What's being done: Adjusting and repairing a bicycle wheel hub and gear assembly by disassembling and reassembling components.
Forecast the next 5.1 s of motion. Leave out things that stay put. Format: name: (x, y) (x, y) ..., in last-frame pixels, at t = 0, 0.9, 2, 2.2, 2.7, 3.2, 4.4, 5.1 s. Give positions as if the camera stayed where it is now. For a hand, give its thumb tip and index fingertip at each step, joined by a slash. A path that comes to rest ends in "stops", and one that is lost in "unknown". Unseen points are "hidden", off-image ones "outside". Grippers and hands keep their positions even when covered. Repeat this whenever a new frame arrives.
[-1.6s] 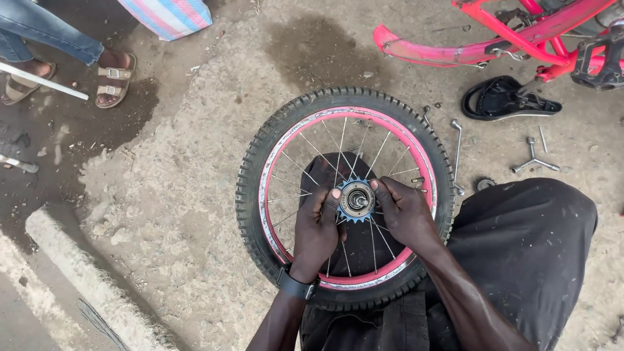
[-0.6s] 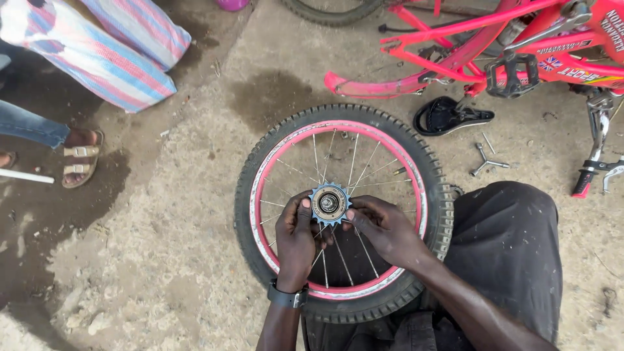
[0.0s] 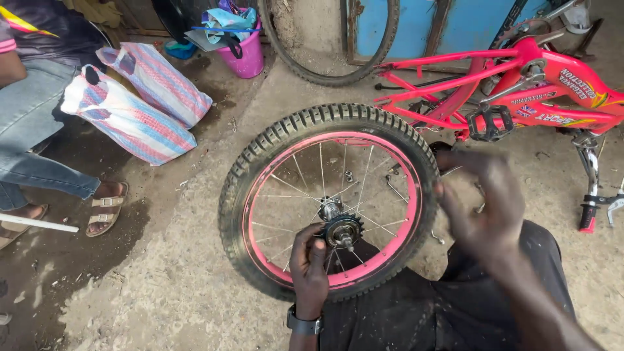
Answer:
small bicycle wheel with pink rim: (330, 203) (328, 203) (332, 204) (334, 205) (344, 199) (348, 216) (341, 239) (343, 234)
blue freewheel sprocket: (342, 231) (334, 239) (348, 242) (351, 242) (352, 237) (341, 231) (336, 231) (341, 225)
left hand: (319, 241)/(322, 225) (304, 278)/(298, 255) (310, 275)/(291, 247) (295, 270)/(293, 260) (329, 265)/(319, 245) (325, 239)/(320, 225) (316, 237)/(330, 251) (322, 224)/(335, 239)
right hand: (438, 182)/(446, 162) (404, 162)/(412, 141) (412, 168)/(421, 144) (415, 169)/(424, 143) (425, 166)/(435, 144) (404, 153)/(406, 153) (354, 220)/(356, 234) (358, 217)/(359, 232)

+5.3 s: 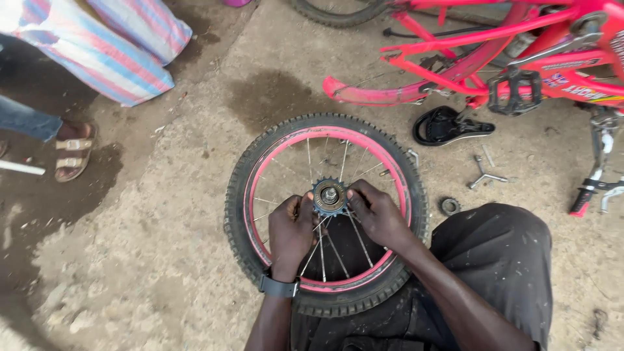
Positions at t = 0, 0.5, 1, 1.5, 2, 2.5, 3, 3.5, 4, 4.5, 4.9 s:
small bicycle wheel with pink rim: (326, 213) (330, 211) (336, 218) (335, 216) (334, 212) stops
blue freewheel sprocket: (329, 196) (340, 196) (341, 196) (344, 188) (345, 186) stops
left hand: (310, 194)/(317, 215) (324, 200)/(323, 220) (323, 194)/(322, 217) (331, 196)/(333, 212) (326, 191)/(319, 192) (323, 197)/(329, 188) (331, 184)/(326, 203) (334, 184)/(327, 194) (332, 185)/(326, 184) (338, 184)/(333, 193) (339, 186)/(329, 183)
right hand: (350, 194)/(347, 203) (361, 196)/(361, 204) (358, 206)/(358, 190) (362, 207)/(357, 175) (368, 201)/(362, 172) (373, 193)/(365, 180) (374, 195)/(365, 172) (375, 196)/(364, 171) (376, 197)/(364, 172) (374, 195)/(365, 172) (370, 194)/(362, 176)

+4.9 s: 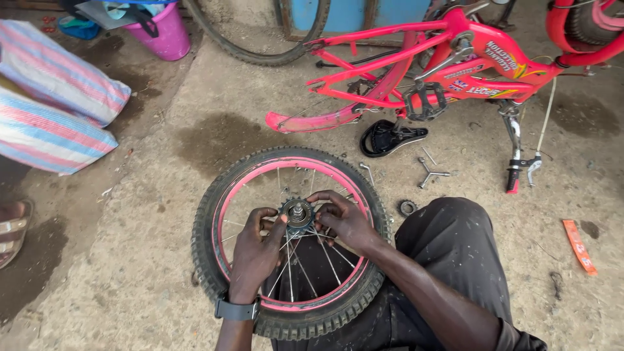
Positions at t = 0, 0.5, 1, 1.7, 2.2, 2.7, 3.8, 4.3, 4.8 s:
small bicycle wheel with pink rim: (291, 240) (297, 238) (331, 221) (360, 254) (353, 253) (350, 249) (301, 203) (329, 200) (336, 227)
blue freewheel sprocket: (296, 214) (306, 222) (311, 212) (344, 230) (336, 227) (338, 212) hidden hidden hidden
left hand: (283, 216)/(277, 215) (299, 230)/(290, 213) (298, 215)/(300, 198) (323, 202)/(338, 203) (320, 212)/(314, 199) (349, 318)/(345, 286) (297, 188)/(263, 135) (319, 181)/(284, 127) (322, 228)/(283, 160)
right hand: (319, 217)/(308, 201) (316, 218)/(317, 210) (326, 231)/(329, 199) (346, 253)/(340, 213) (361, 236)/(333, 209) (358, 220)/(339, 197) (344, 183)/(322, 165) (374, 159)/(349, 149) (348, 202)/(316, 199)

